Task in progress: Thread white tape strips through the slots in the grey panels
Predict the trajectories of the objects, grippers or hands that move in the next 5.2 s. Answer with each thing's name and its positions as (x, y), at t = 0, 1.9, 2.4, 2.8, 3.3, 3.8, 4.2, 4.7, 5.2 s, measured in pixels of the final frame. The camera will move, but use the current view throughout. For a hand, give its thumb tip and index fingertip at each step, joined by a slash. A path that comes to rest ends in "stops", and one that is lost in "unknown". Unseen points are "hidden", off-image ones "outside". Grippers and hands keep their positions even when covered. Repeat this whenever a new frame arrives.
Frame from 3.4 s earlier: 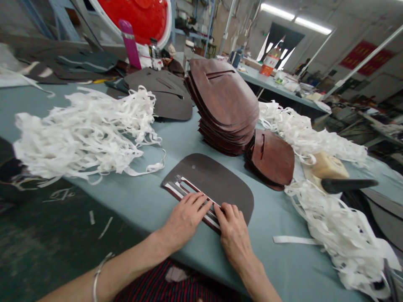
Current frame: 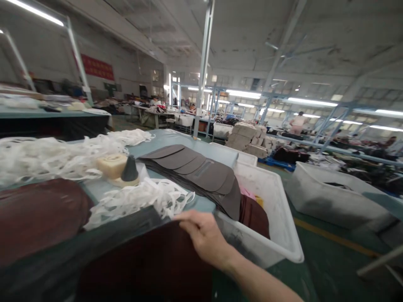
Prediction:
wide white tape strip: (129, 254) (129, 254) (129, 254) (129, 254) (129, 254) (129, 254) (125, 257) (131, 277) outside

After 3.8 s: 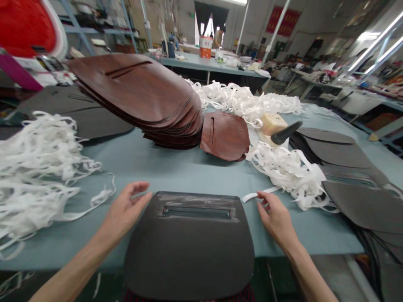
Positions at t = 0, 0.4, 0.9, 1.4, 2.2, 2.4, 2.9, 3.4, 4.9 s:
grey slotted panel: (190, 245) (190, 245) (190, 245) (190, 245) (190, 245) (190, 245) (190, 245) (190, 245) (184, 254)
wide white tape strip: (259, 194) (259, 195) (261, 212) (205, 230) (196, 199) (198, 199) (197, 199) (196, 198) (197, 202)
left hand: (152, 191)/(147, 185) (243, 201)/(243, 195) (236, 206)/(235, 217) (185, 220)/(183, 232) (159, 195)/(158, 201) (160, 194)/(157, 201) (158, 208)/(167, 197) (154, 213)/(173, 199) (160, 202)/(168, 194)
right hand: (256, 202)/(254, 194) (264, 197)/(258, 198) (289, 186)/(281, 179) (226, 234)/(224, 241) (229, 200)/(231, 207) (230, 199)/(232, 206) (233, 200)/(234, 206) (234, 201)/(236, 200) (239, 214)/(230, 210)

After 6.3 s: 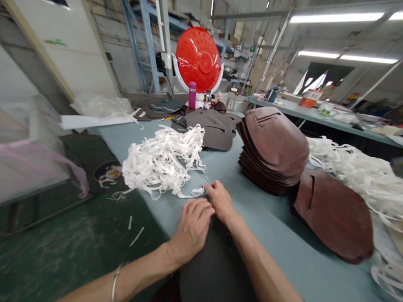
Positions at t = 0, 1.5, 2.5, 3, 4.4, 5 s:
grey slotted panel: (214, 264) (214, 264) (214, 264) (214, 264) outside (232, 281)
narrow white tape strip: (196, 192) outside (267, 288) (266, 286) (265, 279) (249, 252)
left hand: (208, 218)/(215, 210) outside (227, 241)/(226, 246) (225, 240)/(224, 245) (228, 246)/(230, 226) (223, 219)/(225, 205)
right hand: (212, 192)/(205, 188) outside outside outside (271, 294)/(259, 290) (267, 278)/(266, 284)

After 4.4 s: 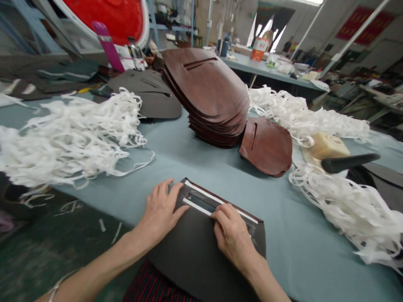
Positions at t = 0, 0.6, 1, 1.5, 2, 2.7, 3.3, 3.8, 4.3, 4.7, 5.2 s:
grey slotted panel: (205, 247) (185, 226) (190, 223) (188, 225) (188, 226) (191, 229) (192, 231) (210, 214) (200, 204) stops
narrow white tape strip: (209, 213) (197, 199) (214, 213) (197, 199) (214, 215) (203, 205) (201, 201) (197, 204) stops
narrow white tape strip: (140, 165) (140, 165) (140, 165) (140, 165) (140, 165) (140, 165) (140, 165) (140, 165) (144, 160) (154, 170) (207, 170)
left hand: (184, 203)/(183, 186) (174, 183)/(173, 170) (174, 189)/(180, 178) (174, 191)/(184, 185) (177, 194)/(185, 188) (174, 196)/(187, 190) (194, 219)/(196, 196) (202, 202)/(205, 182) (136, 167)/(140, 169) (137, 169)/(143, 171) (150, 172)/(142, 153)
right hand: (220, 220)/(212, 222) (218, 211)/(218, 215) (193, 188)/(185, 187) (207, 208)/(198, 203) (190, 197)/(184, 194) (230, 236)/(222, 224) (223, 230)/(217, 216) (190, 248)/(179, 244) (152, 180)/(151, 177) (152, 162)/(162, 172) (214, 171)/(218, 179)

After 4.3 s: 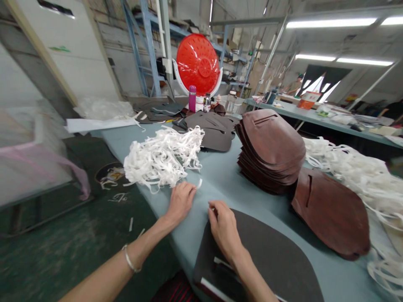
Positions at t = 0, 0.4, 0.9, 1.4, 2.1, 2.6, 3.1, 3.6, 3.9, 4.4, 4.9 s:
grey slotted panel: (258, 260) (258, 260) (258, 260) (258, 260) (258, 260) (258, 260) (258, 260) (258, 260) (258, 260) (260, 247) (252, 245)
narrow white tape strip: (198, 185) (206, 197) (255, 215) (260, 279) (236, 268) (234, 267) (235, 270) (231, 266) (229, 265) (234, 254) (236, 251)
left hand: (195, 190)/(195, 192) (196, 192)/(198, 195) (208, 200)/(207, 182) (236, 260)/(234, 271) (208, 238)/(206, 241) (203, 233)/(203, 236) (206, 231)/(206, 233) (196, 253)/(223, 249) (197, 257)/(225, 254) (221, 244)/(227, 230) (219, 241)/(221, 228)
right hand: (209, 208)/(208, 205) (212, 191)/(215, 202) (270, 221)/(271, 232) (307, 301)/outside outside outside outside outside outside (265, 281)/(256, 282) (261, 275)/(261, 281)

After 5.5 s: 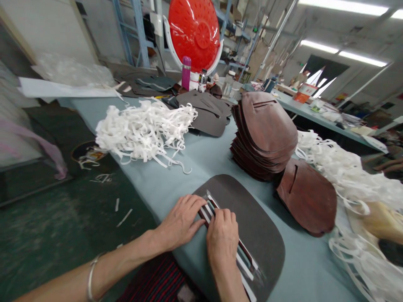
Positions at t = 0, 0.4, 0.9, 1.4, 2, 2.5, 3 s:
grey slotted panel: (239, 231) (239, 232) (236, 231) (236, 232) (241, 235) (242, 230) (246, 236)
narrow white tape strip: (239, 259) (214, 221) (210, 213) (233, 252) (239, 260) (225, 240) (228, 245)
left hand: (203, 219)/(209, 206) (203, 220)/(207, 209) (202, 220)/(206, 210) (202, 218)/(209, 208) (204, 221)/(213, 212) (207, 222)/(213, 213) (203, 225)/(211, 219)
right hand: (217, 216)/(212, 216) (226, 220)/(221, 222) (218, 215)/(214, 215) (210, 217)/(205, 213) (215, 226)/(210, 220) outside/(243, 276) (245, 296)/(243, 277)

